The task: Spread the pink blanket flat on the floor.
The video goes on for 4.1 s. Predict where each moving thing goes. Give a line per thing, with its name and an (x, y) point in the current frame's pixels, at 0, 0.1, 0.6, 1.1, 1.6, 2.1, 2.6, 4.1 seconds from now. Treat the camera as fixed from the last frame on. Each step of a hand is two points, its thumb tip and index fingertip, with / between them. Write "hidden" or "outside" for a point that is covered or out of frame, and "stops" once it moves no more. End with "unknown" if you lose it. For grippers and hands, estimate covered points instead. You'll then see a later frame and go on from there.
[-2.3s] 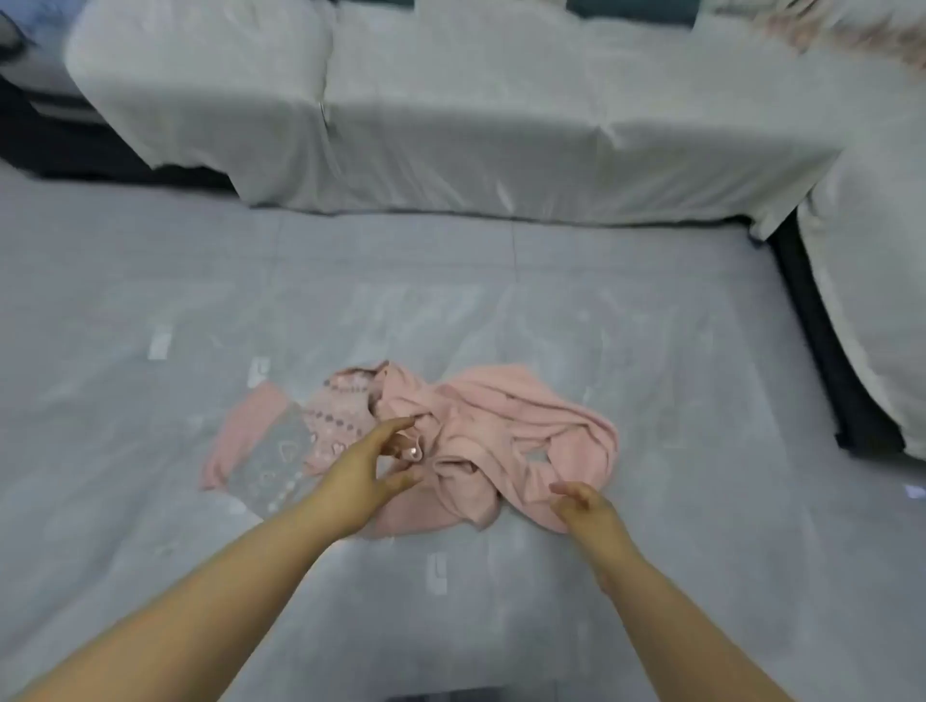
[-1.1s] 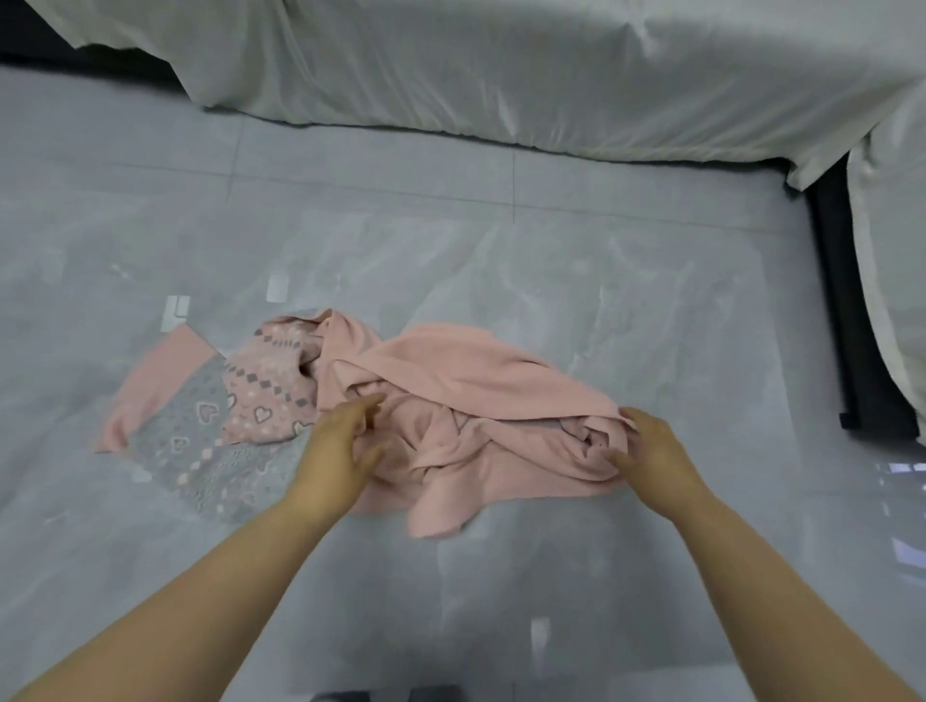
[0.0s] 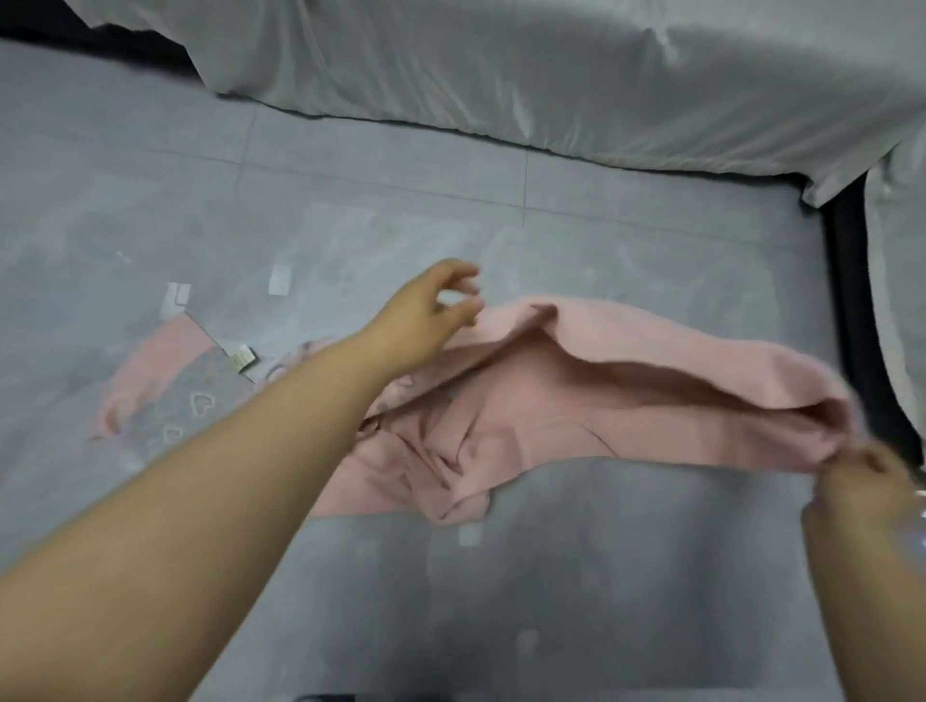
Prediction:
pink blanket with grey heart pattern: (485, 405) (480, 415) (478, 416) (497, 436) (476, 442) (425, 439) (405, 470) (218, 536)
left hand: (473, 302)/(474, 277) (395, 366)/(385, 317) (230, 407)/(241, 388) (92, 498)/(93, 495) (238, 472)/(163, 438) unknown
right hand: (821, 453)/(810, 443) (713, 471)/(739, 469) (497, 449)/(491, 431) (526, 549)/(481, 481) (514, 552)/(471, 531) (546, 543)/(493, 468) (343, 598)/(349, 516) (158, 429)/(138, 427)

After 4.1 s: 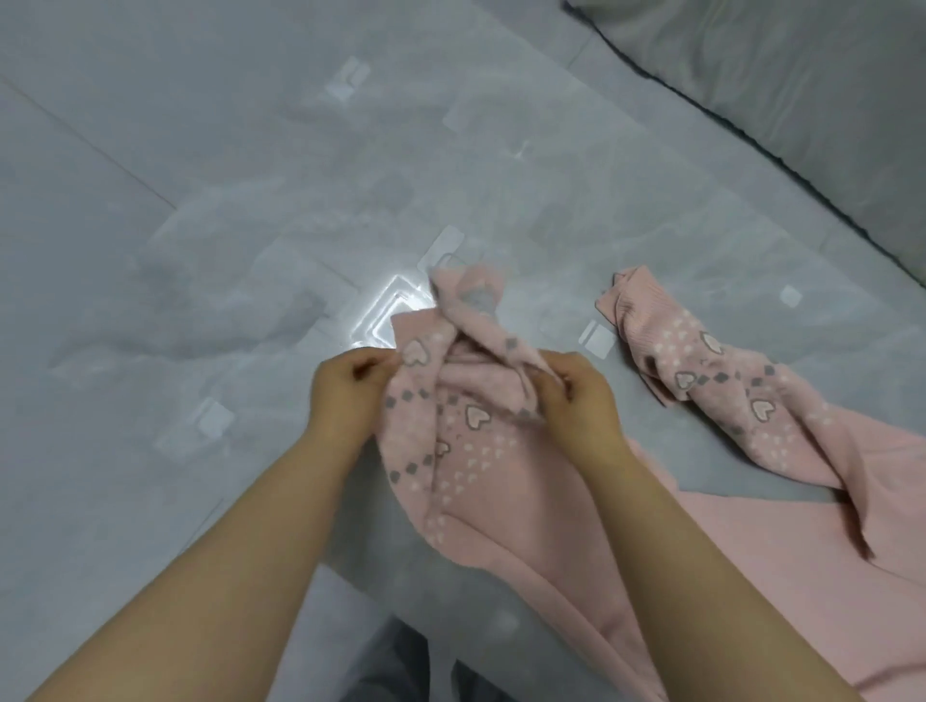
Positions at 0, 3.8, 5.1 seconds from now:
pink blanket with grey heart pattern: (579, 528) hidden (520, 495)

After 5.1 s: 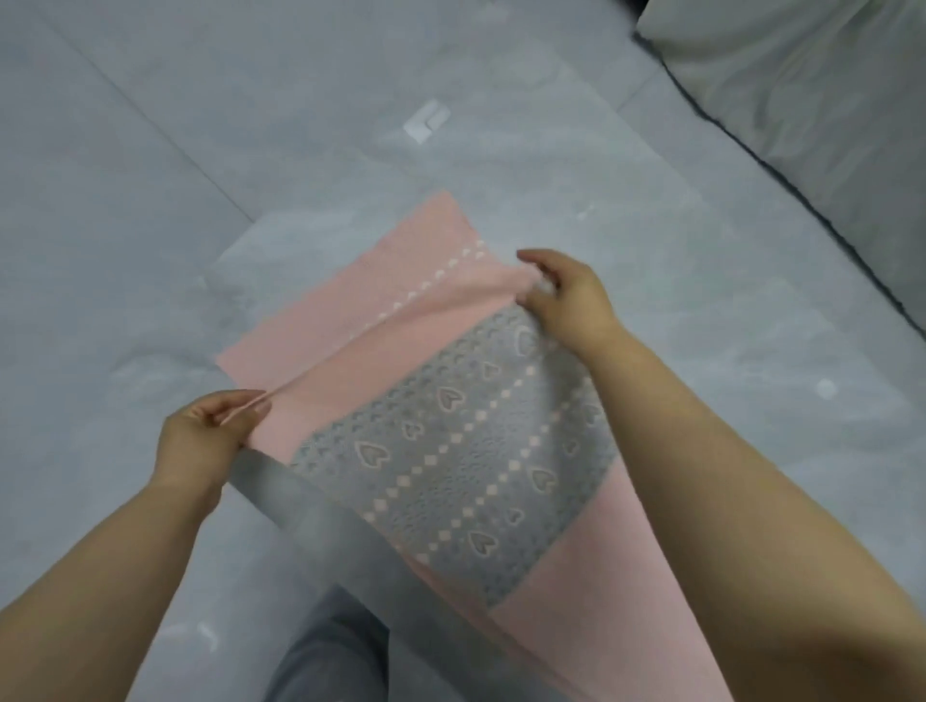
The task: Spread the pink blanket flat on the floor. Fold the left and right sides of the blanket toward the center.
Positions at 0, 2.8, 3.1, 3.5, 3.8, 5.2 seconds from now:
pink blanket with grey heart pattern: (557, 579) (647, 569) (681, 568) (802, 599) (814, 597) outside
right hand: (520, 300)/(519, 259) outside outside outside outside outside

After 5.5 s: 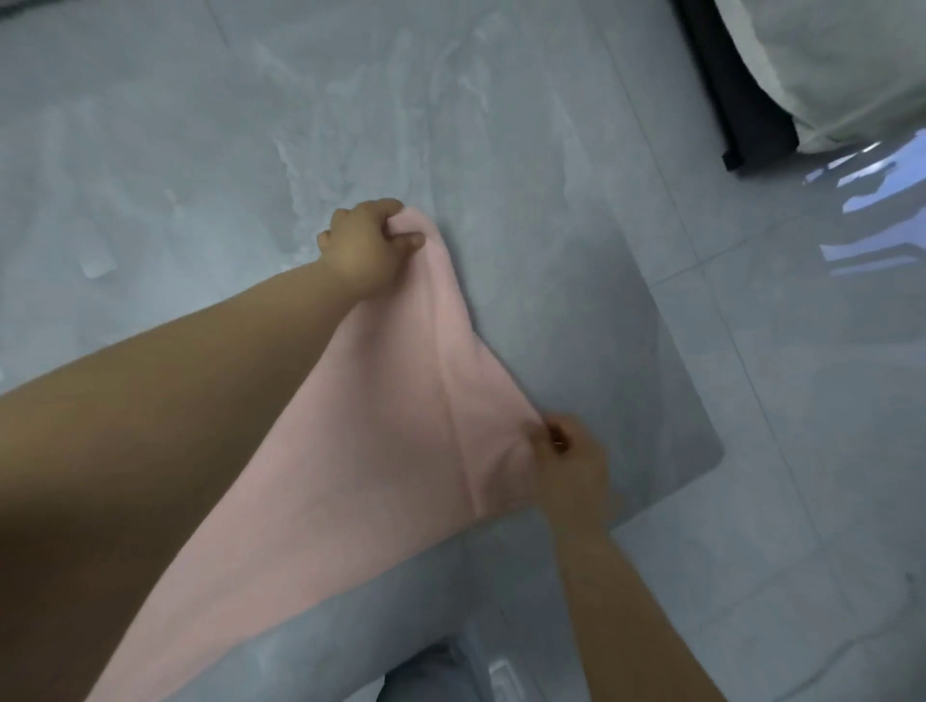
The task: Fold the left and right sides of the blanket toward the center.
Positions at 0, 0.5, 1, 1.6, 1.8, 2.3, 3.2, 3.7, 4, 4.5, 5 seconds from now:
pink blanket with grey heart pattern: (311, 499) (282, 511) (314, 496) (331, 504) (328, 534) (11, 612) outside outside outside outside outside
left hand: (417, 232)/(398, 212) (414, 208)/(401, 216) (454, 198)/(456, 212) (460, 278)/(470, 225) (459, 313)/(445, 256) (215, 538)/(231, 522) outside outside outside outside outside
right hand: (527, 427)/(528, 426) (499, 434)/(521, 430) (606, 449)/(599, 447) (567, 469)/(585, 465) (557, 457)/(562, 456) (281, 469)/(293, 458) outside outside outside outside outside

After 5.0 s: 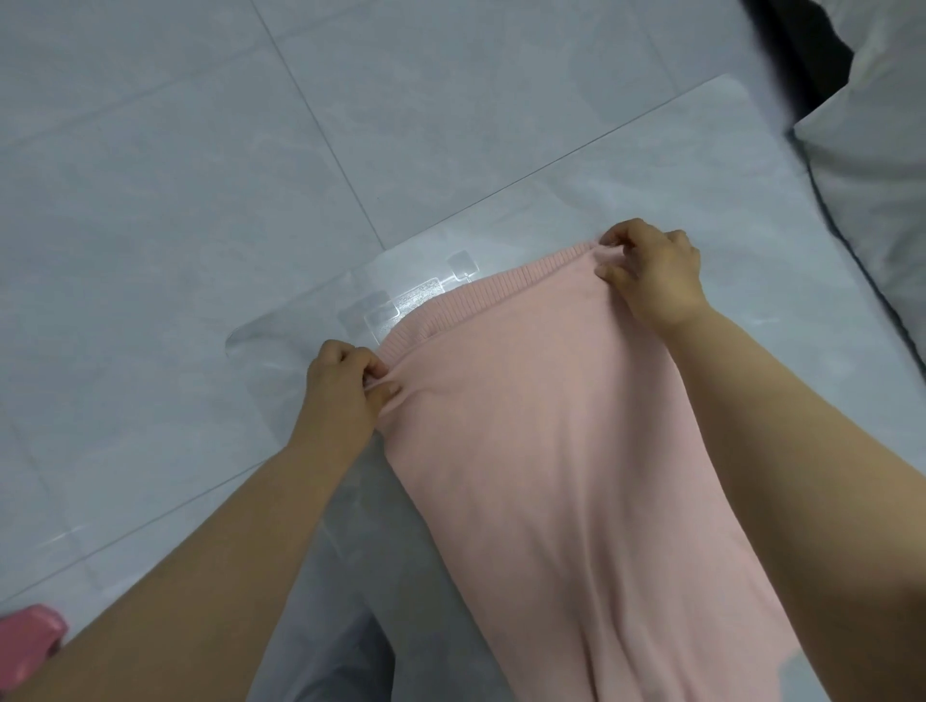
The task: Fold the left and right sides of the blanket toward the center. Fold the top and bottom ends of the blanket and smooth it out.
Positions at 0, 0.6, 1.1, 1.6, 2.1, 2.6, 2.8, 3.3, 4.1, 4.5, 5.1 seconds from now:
pink blanket with grey heart pattern: (572, 499) (554, 478) (557, 478) (638, 531) hidden outside outside (749, 647) (791, 676) (807, 678) (781, 661)
left hand: (392, 382)/(380, 374) (349, 346)/(344, 349) (360, 340)/(351, 345) (483, 318)/(482, 327) unknown
right hand: (601, 264)/(603, 244) (602, 235)/(604, 228) (619, 231)/(618, 227) outside unknown

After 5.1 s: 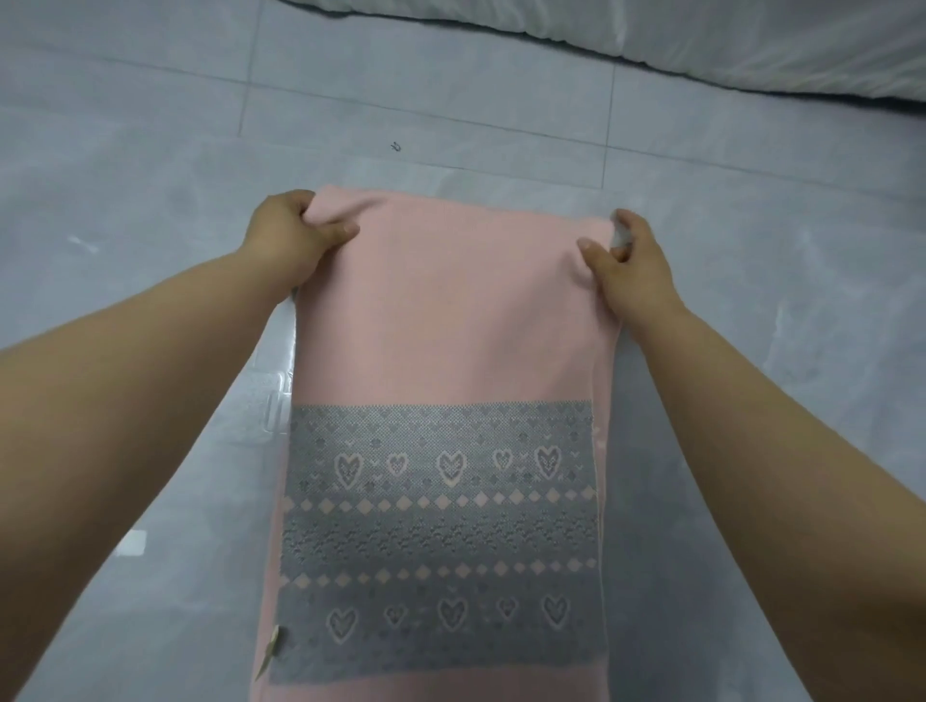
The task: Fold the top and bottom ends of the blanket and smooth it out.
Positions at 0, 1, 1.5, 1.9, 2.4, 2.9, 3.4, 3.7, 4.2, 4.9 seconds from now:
left hand: (355, 218)/(342, 210) (306, 215)/(287, 214) (344, 187)/(343, 184) (393, 231)/(377, 189) (327, 196)/(303, 190) (323, 192)/(312, 177) (330, 189)/(304, 170) (413, 266)/(380, 180) (447, 392)/(441, 308) (326, 697)/(304, 599)
right hand: (584, 236)/(597, 223) (580, 239)/(602, 240) (649, 246)/(661, 259) (589, 252)/(618, 249) (623, 248)/(627, 214) (562, 235)/(556, 232) (581, 219)/(580, 226) (575, 284)/(581, 260) (505, 357)/(522, 299) (566, 683)/(611, 644)

